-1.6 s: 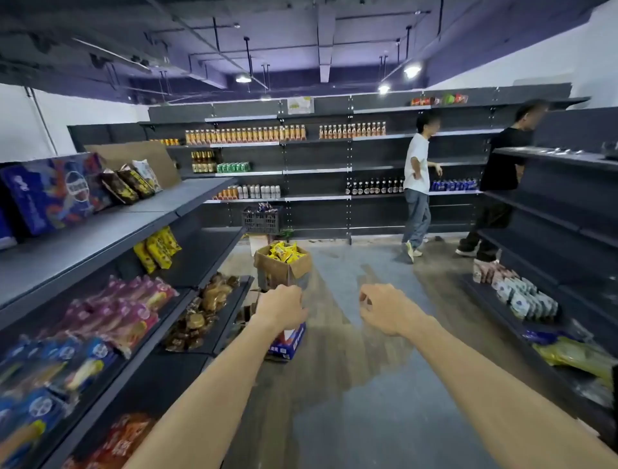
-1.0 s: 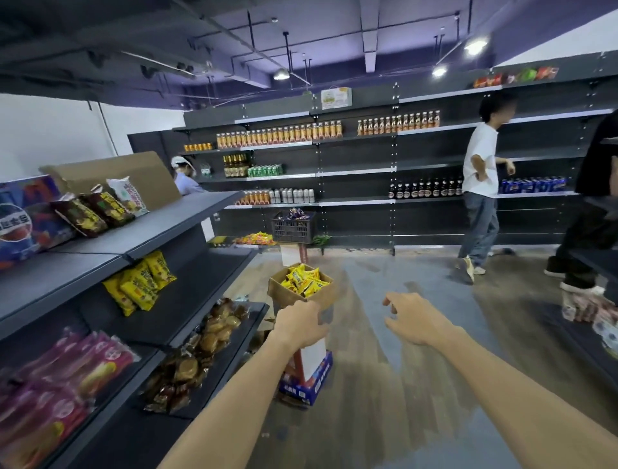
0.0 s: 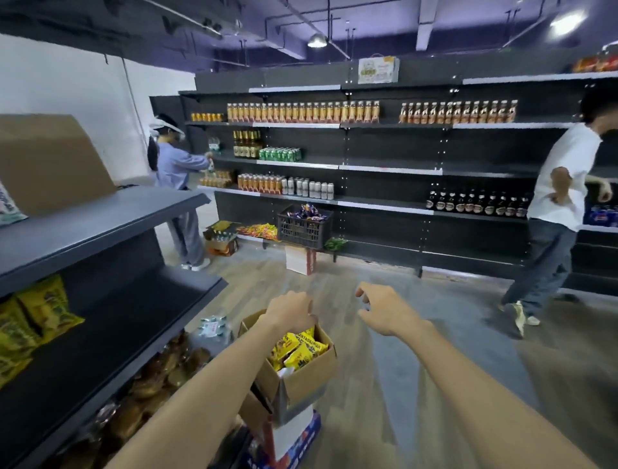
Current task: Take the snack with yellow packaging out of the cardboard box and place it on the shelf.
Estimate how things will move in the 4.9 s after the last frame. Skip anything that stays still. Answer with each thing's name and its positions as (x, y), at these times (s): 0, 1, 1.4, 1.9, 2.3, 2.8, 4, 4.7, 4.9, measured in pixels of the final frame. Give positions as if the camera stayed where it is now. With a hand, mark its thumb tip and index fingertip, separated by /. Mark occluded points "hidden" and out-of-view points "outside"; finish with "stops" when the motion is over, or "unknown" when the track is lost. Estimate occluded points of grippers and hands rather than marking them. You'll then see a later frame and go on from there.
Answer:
yellow snack bag: hidden (282, 315) (278, 320) (277, 334) (270, 325) (256, 343) (157, 366) (35, 394) (28, 399)
yellow snack bag: hidden (307, 323) (305, 329) (307, 338) (300, 343) (290, 346) (214, 314) (112, 333) (95, 340)
left hand: (316, 318)/(309, 312) (276, 309)/(270, 309) (287, 320)/(275, 319) (293, 329)/(269, 324) (281, 319)/(261, 309) (269, 329)/(247, 321) (193, 330)/(157, 326) (105, 345)/(61, 343) (83, 359)/(39, 353)
right hand: (361, 307)/(358, 294) (304, 308)/(301, 302) (303, 318)/(302, 313) (308, 328)/(304, 320) (312, 337)/(302, 329) (305, 346)/(290, 330) (233, 311)/(219, 289) (149, 329)/(132, 298) (124, 340)/(110, 308)

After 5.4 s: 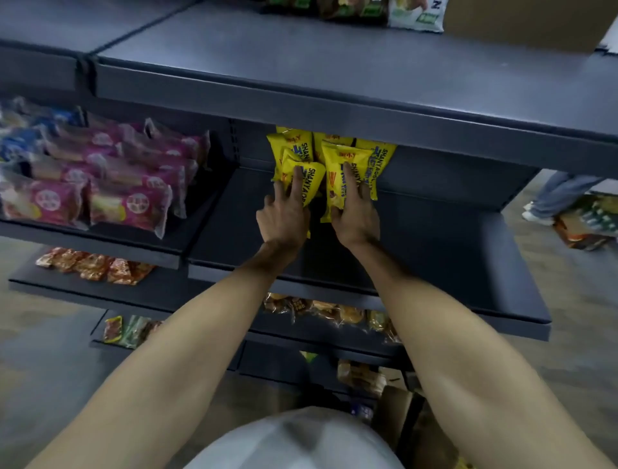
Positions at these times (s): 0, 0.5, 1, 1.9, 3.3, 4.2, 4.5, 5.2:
yellow snack bag: (303, 182) (301, 177) (308, 169) (299, 175) stops
yellow snack bag: (344, 176) (333, 180) (341, 167) (334, 167) stops
yellow snack bag: hidden hidden hidden hidden outside (508, 449) (499, 441) (483, 426)
left hand: (307, 206)/(294, 166) (304, 191)/(280, 161) (308, 191)/(277, 155) (323, 279)/(320, 240) outside outside/(515, 447) outside/(497, 431) (490, 463)/(482, 412)
right hand: (335, 207)/(348, 163) (322, 192)/(338, 169) (314, 196)/(340, 159) (361, 283)/(379, 258) outside outside outside/(560, 467) outside/(547, 453)

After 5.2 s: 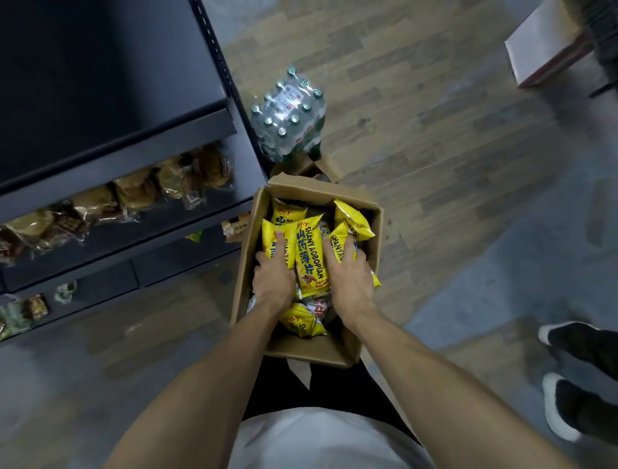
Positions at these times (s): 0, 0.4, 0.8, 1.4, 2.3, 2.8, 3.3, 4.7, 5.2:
yellow snack bag: (278, 242) (279, 245) (274, 250) (218, 252) outside outside outside outside outside
yellow snack bag: (343, 248) (342, 251) (338, 262) (303, 269) outside outside outside outside outside
left hand: (292, 269)/(276, 230) (289, 274)/(277, 235) (286, 286)/(273, 242) (238, 290)/(214, 239) outside outside outside outside outside
right hand: (343, 285)/(331, 235) (344, 293)/(329, 239) (331, 310)/(325, 251) (286, 305)/(310, 251) outside outside outside outside outside

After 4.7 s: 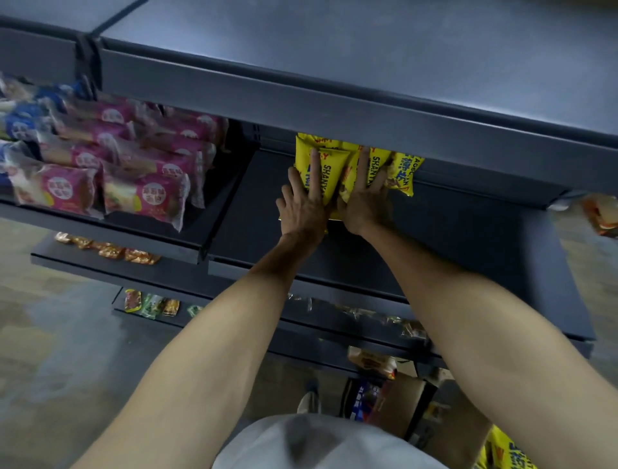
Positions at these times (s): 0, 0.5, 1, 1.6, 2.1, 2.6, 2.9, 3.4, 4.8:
yellow snack bag: (323, 176) (315, 195) stops
yellow snack bag: (365, 171) (364, 188) stops
yellow snack bag: outside outside outside outside outside outside outside outside (558, 460)
left hand: (334, 198)/(310, 154) (321, 267)/(315, 217) (337, 368)/(348, 324) outside/(501, 448) outside outside (501, 460)/(504, 450) (504, 459)/(506, 453) outside
right hand: (336, 195)/(367, 152) (366, 255)/(382, 223) (410, 357)/(429, 317) outside outside outside outside outside outside/(573, 455)

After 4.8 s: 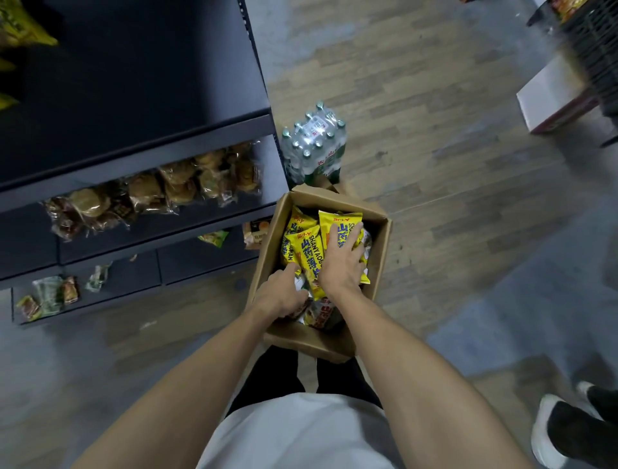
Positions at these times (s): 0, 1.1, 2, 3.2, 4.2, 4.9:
yellow snack bag: (309, 256) (306, 245) (186, 268) outside outside outside
yellow snack bag: (343, 235) (359, 248) (261, 254) outside outside outside
left hand: (306, 290)/(297, 264) (332, 260)/(311, 231) (202, 293)/(174, 254) outside outside outside
right hand: (331, 271)/(338, 225) (356, 281)/(362, 237) (253, 298)/(257, 247) outside outside outside

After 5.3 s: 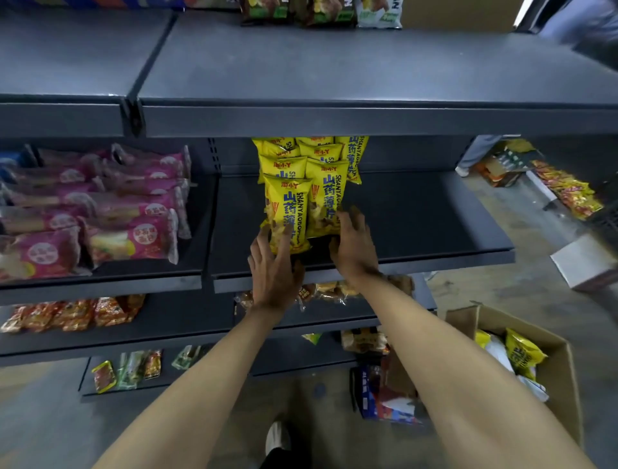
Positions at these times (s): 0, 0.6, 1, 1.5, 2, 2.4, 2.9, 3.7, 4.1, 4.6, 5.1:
yellow snack bag: hidden hidden (469, 339) (469, 339) (469, 339) (469, 339) (469, 338) (470, 346) (481, 355) (493, 370) (478, 379)
yellow snack bag: (523, 353) (523, 353) (523, 353) (523, 353) (523, 353) (525, 352) (511, 347) (520, 378) (518, 380) (512, 385) (524, 379)
left hand: (297, 264)/(289, 224) (481, 349)/(484, 326) (547, 414)/(544, 399) (527, 392)/(524, 376) (518, 368)/(513, 352) (511, 371)/(500, 343) (498, 359)/(472, 337) (491, 363)/(471, 336) (497, 369)/(478, 338) (504, 377)/(503, 348) (502, 400)/(481, 364)
right hand: (333, 243)/(338, 213) (525, 346)/(533, 332) (609, 424)/(612, 414) (571, 386)/(573, 378) (560, 373)/(560, 371) (549, 369)/(557, 359) (548, 355)/(545, 349) (549, 344)/(545, 342) (517, 387)/(519, 375) (506, 386)/(525, 360) (540, 391)/(543, 359)

